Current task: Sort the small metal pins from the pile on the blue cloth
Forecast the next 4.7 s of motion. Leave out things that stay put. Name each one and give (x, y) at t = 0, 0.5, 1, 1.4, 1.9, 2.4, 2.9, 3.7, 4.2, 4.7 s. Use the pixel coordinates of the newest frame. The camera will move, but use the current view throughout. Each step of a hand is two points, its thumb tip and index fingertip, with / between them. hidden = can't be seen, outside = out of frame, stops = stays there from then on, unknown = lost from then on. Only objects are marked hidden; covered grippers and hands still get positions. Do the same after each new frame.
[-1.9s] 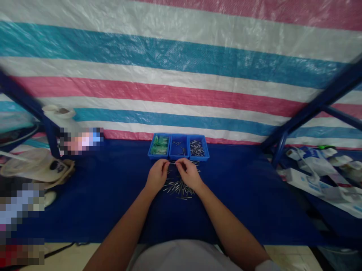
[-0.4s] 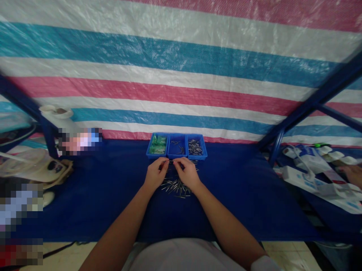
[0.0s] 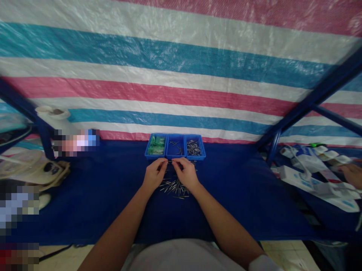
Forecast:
small metal pin: (170, 161) (169, 162) (170, 162) (170, 162) (169, 163) (169, 163) (169, 163) (171, 163) (173, 163) (190, 150)
left hand: (166, 163)/(168, 161) (166, 163)/(168, 165) (166, 163)/(167, 162) (167, 163)/(167, 161) (166, 163)/(167, 164) (165, 163)/(166, 165) (167, 163)/(167, 167) (170, 167)/(171, 163) (167, 165)/(169, 169) (165, 163)/(167, 168)
right hand: (174, 162)/(171, 161) (174, 163)/(170, 161) (174, 162)/(171, 161) (175, 162)/(172, 161) (174, 163)/(170, 161) (173, 164)/(170, 162) (173, 164)/(170, 161) (171, 164)/(171, 163) (173, 161)/(173, 171) (192, 148)/(188, 150)

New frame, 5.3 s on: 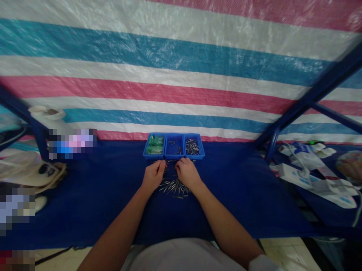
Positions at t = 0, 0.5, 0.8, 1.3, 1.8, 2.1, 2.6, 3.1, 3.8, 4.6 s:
left hand: (164, 162)/(166, 168) (169, 166)/(170, 164) stops
right hand: (177, 167)/(176, 168) (173, 164)/(170, 165) (172, 165)/(169, 165) (173, 163)/(169, 163) stops

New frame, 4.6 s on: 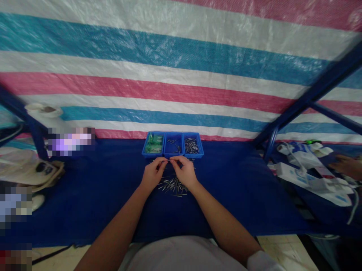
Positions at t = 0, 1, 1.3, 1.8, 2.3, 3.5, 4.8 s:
right hand: (172, 160)/(169, 159) (171, 161)/(168, 160) (171, 162)/(168, 160) (171, 161)/(168, 160) (170, 163)/(166, 161) (170, 161)/(169, 164) (170, 161)/(169, 169)

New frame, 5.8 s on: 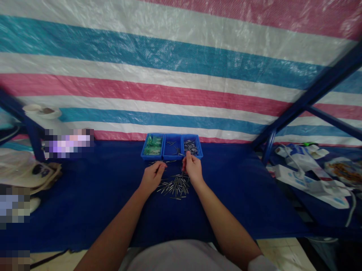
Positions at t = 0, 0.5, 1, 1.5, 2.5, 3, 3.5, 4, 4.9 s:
right hand: (187, 150)/(183, 161) (177, 158)/(176, 159) (175, 166)/(174, 164) (170, 165)/(169, 166) (169, 163)/(168, 161) stops

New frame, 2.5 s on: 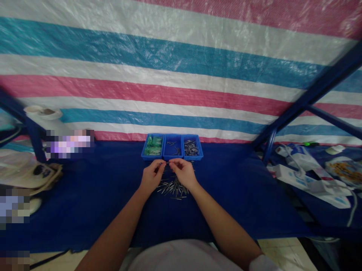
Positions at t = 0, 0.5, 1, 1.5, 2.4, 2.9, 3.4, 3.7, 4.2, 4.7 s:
left hand: (164, 165)/(165, 163) (164, 165)/(164, 163) (164, 165)/(163, 163) (163, 164)/(164, 167) (166, 165)/(167, 168) (166, 166)/(167, 163) (165, 165)/(165, 165) (164, 164)/(161, 173) (166, 168)/(168, 164) (164, 165)/(166, 168)
right hand: (170, 163)/(168, 162) (170, 163)/(169, 161) (170, 163)/(168, 162) (169, 164)/(167, 163) (168, 165)/(167, 163) (169, 163)/(168, 162) (169, 165)/(167, 163) (166, 168)/(164, 166) (170, 164)/(168, 164) (167, 165)/(167, 170)

